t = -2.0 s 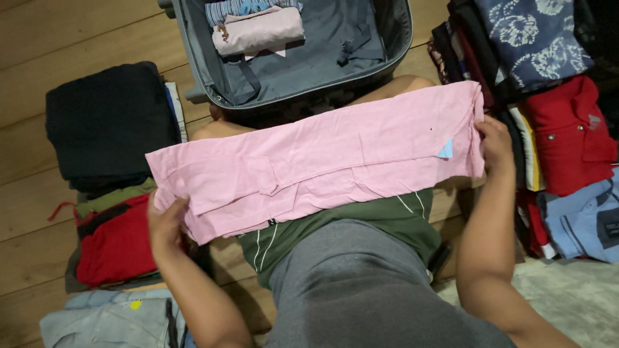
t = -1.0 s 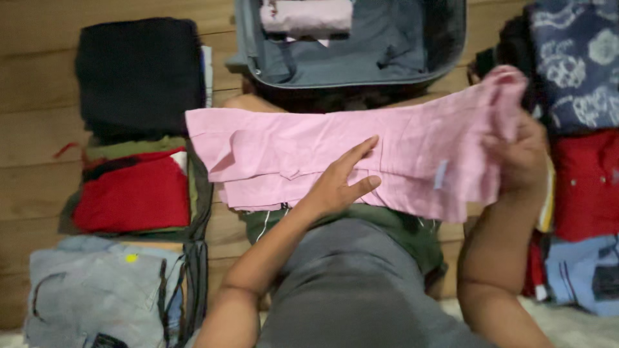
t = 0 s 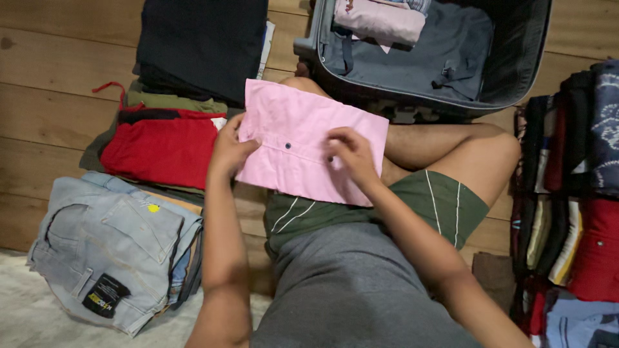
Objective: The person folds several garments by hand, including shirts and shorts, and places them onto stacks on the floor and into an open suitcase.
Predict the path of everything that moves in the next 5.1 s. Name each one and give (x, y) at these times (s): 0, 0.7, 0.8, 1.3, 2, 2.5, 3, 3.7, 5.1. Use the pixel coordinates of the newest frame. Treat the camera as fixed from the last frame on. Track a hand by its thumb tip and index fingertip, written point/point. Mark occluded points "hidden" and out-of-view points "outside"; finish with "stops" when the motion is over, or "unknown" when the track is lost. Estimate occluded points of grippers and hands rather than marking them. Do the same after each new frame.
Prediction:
pink shirt with dark buttons: (309, 143) (335, 145) (343, 146) (336, 150) (296, 141) (291, 144) (291, 143) (307, 144) (528, 170)
left hand: (260, 143)/(252, 116) (322, 169)/(330, 107) (329, 171)/(337, 108) (330, 170)/(330, 130) (267, 158)/(267, 149) (268, 162)/(270, 151) (266, 162)/(272, 149) (256, 143)/(243, 131) (451, 149)/(461, 126)
right hand: (332, 145)/(328, 136) (394, 157)/(391, 145) (407, 155)/(406, 142) (389, 150)/(386, 125) (268, 151)/(272, 146) (296, 124)/(309, 86) (286, 223)/(277, 167) (338, 133)/(334, 126) (525, 199)/(544, 178)

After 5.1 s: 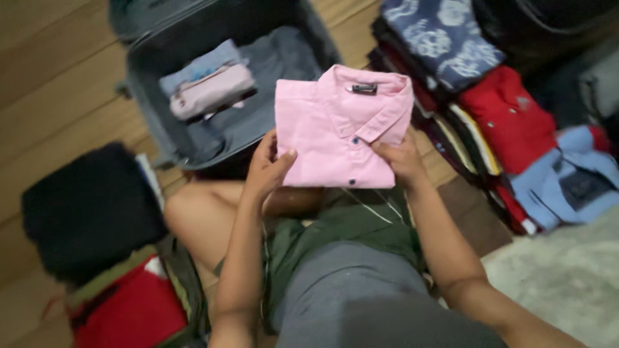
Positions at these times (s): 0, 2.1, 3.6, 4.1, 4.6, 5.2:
pink shirt with dark buttons: (340, 130) (552, 191) stops
pale pink collared shirt: (212, 92) (212, 92) (237, 79) (219, 114) (191, 221) (232, 240)
left hand: (295, 151)/(290, 129) (276, 104)/(272, 92) (233, 77)/(224, 74) (215, 150)/(201, 128) (164, 279)/(169, 248) (211, 281)/(200, 265)
right hand: (372, 143)/(373, 116) (530, 111)/(584, 113) (280, 115)/(278, 103) (227, 122)/(217, 103) (204, 226)/(177, 207) (249, 223)/(240, 206)

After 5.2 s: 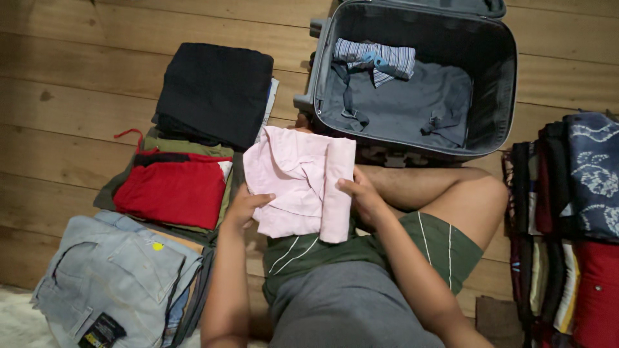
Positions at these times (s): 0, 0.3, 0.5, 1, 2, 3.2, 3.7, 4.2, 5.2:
pale pink collared shirt: (300, 184) (305, 187) (299, 189) (314, 193) (353, 202) (398, 207) (401, 210) (404, 211) (339, 190)
left hand: (271, 198)/(270, 180) (265, 200)/(263, 179) (257, 203)/(252, 178) (293, 191)/(290, 167) (460, 249)/(439, 203) (490, 251)/(506, 243) (489, 252)/(514, 232) (487, 257)/(509, 234) (352, 188)/(360, 177)
right hand: (340, 181)/(338, 164) (352, 186)/(351, 168) (357, 190)/(358, 170) (355, 201)/(389, 168) (459, 212)/(440, 204) (519, 242)/(530, 232) (528, 242)/(532, 231) (519, 247)/(531, 228) (387, 192)/(384, 170)

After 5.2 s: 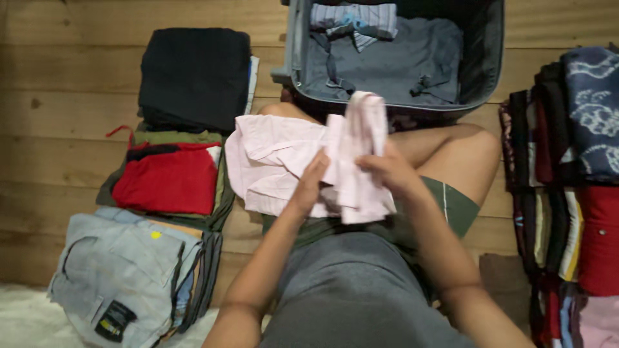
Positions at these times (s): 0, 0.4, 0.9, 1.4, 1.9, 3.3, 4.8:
pale pink collared shirt: (311, 164) (300, 163) (298, 162) (305, 164) (312, 164) (273, 163) (276, 173)
left hand: (326, 161)/(336, 149) (270, 168)/(271, 152) (255, 179)/(225, 146) (306, 196)/(303, 133) (315, 193)/(309, 121) (308, 248)/(301, 246) (253, 203)/(256, 187)
right hand: (360, 160)/(357, 138) (293, 146)/(281, 147) (302, 169)/(295, 162) (364, 163)/(370, 158) (362, 161)/(367, 138) (246, 170)/(250, 148) (266, 205)/(263, 163)

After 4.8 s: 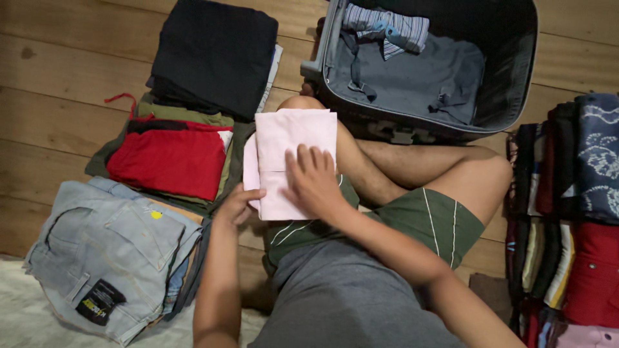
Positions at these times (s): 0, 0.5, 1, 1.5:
pale pink collared shirt: (293, 164) (270, 167) (301, 154) (317, 142)
left hand: (262, 190)/(266, 175) (271, 211)/(270, 170) (259, 157)/(248, 145) (276, 142)/(274, 133)
right hand: (281, 195)/(286, 152) (317, 202)/(314, 166) (339, 150)/(333, 143) (367, 139)/(359, 133)

